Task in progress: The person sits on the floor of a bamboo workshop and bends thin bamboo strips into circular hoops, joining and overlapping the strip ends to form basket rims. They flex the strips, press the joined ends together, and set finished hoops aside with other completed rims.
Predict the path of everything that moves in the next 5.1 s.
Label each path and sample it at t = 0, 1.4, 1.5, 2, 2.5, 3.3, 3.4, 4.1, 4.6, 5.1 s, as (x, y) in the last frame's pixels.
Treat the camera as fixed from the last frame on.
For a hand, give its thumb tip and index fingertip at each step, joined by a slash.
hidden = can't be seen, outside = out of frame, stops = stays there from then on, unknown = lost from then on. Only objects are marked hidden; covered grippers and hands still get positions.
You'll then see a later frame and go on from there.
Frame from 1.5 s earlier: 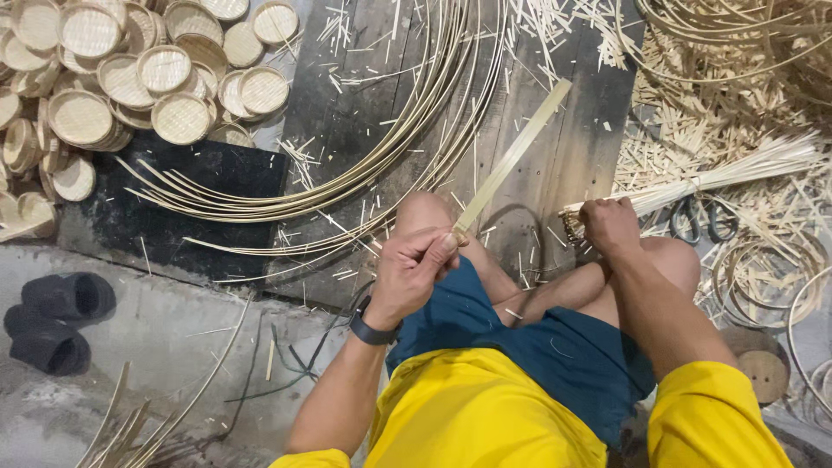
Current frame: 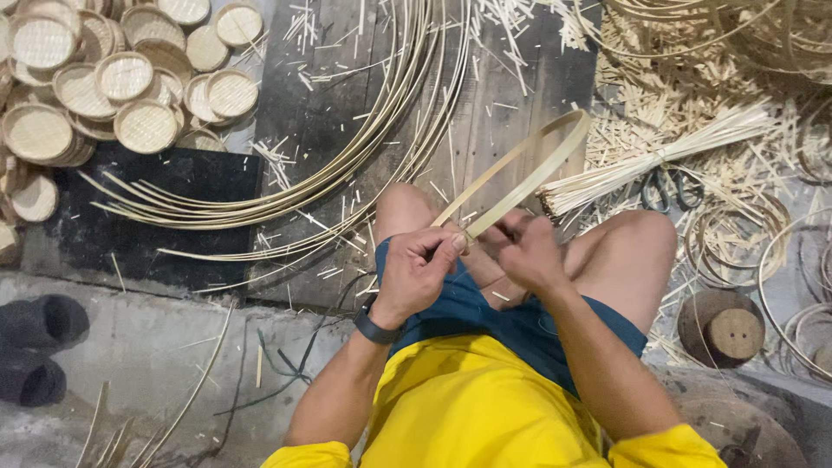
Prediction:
flat bamboo strip hoop: (512, 175) (571, 238) (564, 221) (503, 179) (589, 223) (514, 165) (577, 209) (522, 168) (481, 182) (423, 223)
thin bamboo tying strip: hidden (508, 175) (531, 93) (537, 127) (544, 160) (561, 213) (563, 219) (397, 223) hidden hidden
left hand: (461, 241)/(465, 251) (488, 266)/(490, 272) (486, 257)/(491, 260) (478, 212)/(488, 211) (496, 261)/(506, 255) (453, 201)/(461, 208) (476, 242)/(481, 249) (450, 211)/(463, 200) (414, 206)/(409, 186) (441, 222)/(442, 218)
right hand: (479, 228)/(479, 222) (475, 177)/(469, 188) (471, 170)/(463, 180) (486, 247)/(478, 233) (511, 190)/(499, 205) (498, 219)/(495, 216) (495, 202)/(495, 193) (469, 235)/(473, 231) (412, 197)/(401, 189) (440, 209)/(444, 204)

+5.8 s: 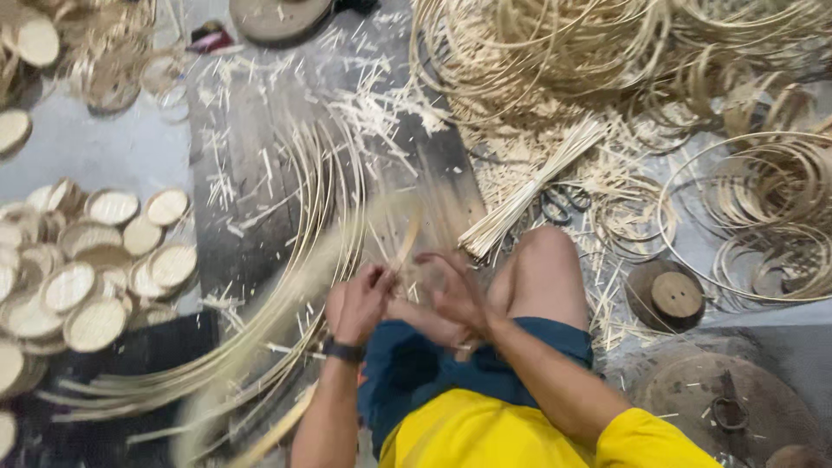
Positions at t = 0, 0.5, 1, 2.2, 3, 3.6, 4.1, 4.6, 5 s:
flat bamboo strip hoop: (293, 325) (301, 347) (321, 361) (338, 237) (508, 278) (505, 298) (519, 307) (514, 305) (493, 275)
thin bamboo tying strip: hidden hidden (350, 216) (486, 199) hidden hidden hidden hidden (447, 266)
left hand: (397, 266)/(398, 268) (424, 256)/(430, 250) (428, 249)/(436, 263) (453, 276)/(458, 297) (398, 263)/(400, 277) (399, 267)/(410, 274) (403, 236)/(424, 270) (394, 230)/(418, 270) (375, 243)/(394, 261)
right hand: (422, 277)/(414, 261) (435, 275)/(433, 266) (435, 270)/(443, 266) (459, 217)/(460, 233) (404, 235)/(406, 244) (430, 256)/(446, 257) (425, 276)/(449, 252) (423, 269)/(436, 245) (488, 181)/(524, 187)

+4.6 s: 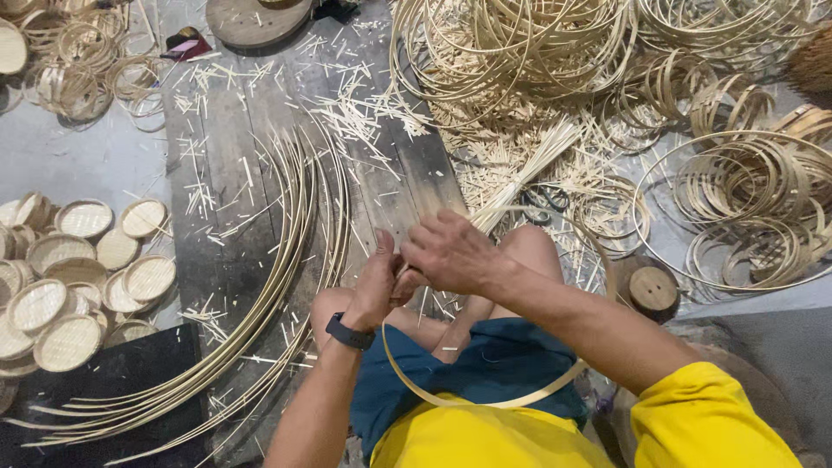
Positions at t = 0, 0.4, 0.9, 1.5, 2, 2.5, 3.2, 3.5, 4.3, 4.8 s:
flat bamboo strip hoop: (499, 306) (478, 276) (435, 224) (452, 273) (430, 235) (435, 238) hidden hidden hidden hidden
left hand: (378, 235)/(403, 274) (360, 248)/(379, 266) (305, 227)/(330, 245) (327, 242)/(345, 264) (312, 243)/(334, 260) (316, 247)/(342, 257) (306, 299)/(290, 296) (313, 313)/(282, 304) (333, 327)/(332, 319) (318, 361)/(311, 353)
right hand: (408, 273)/(421, 249) (469, 184)/(505, 189) (567, 148)/(529, 174) (526, 175)/(509, 202) (553, 176)/(518, 198) (541, 206)/(520, 212) (614, 198)/(598, 208) (498, 301)/(509, 304) (558, 230)/(535, 226) (795, 188)/(811, 177)

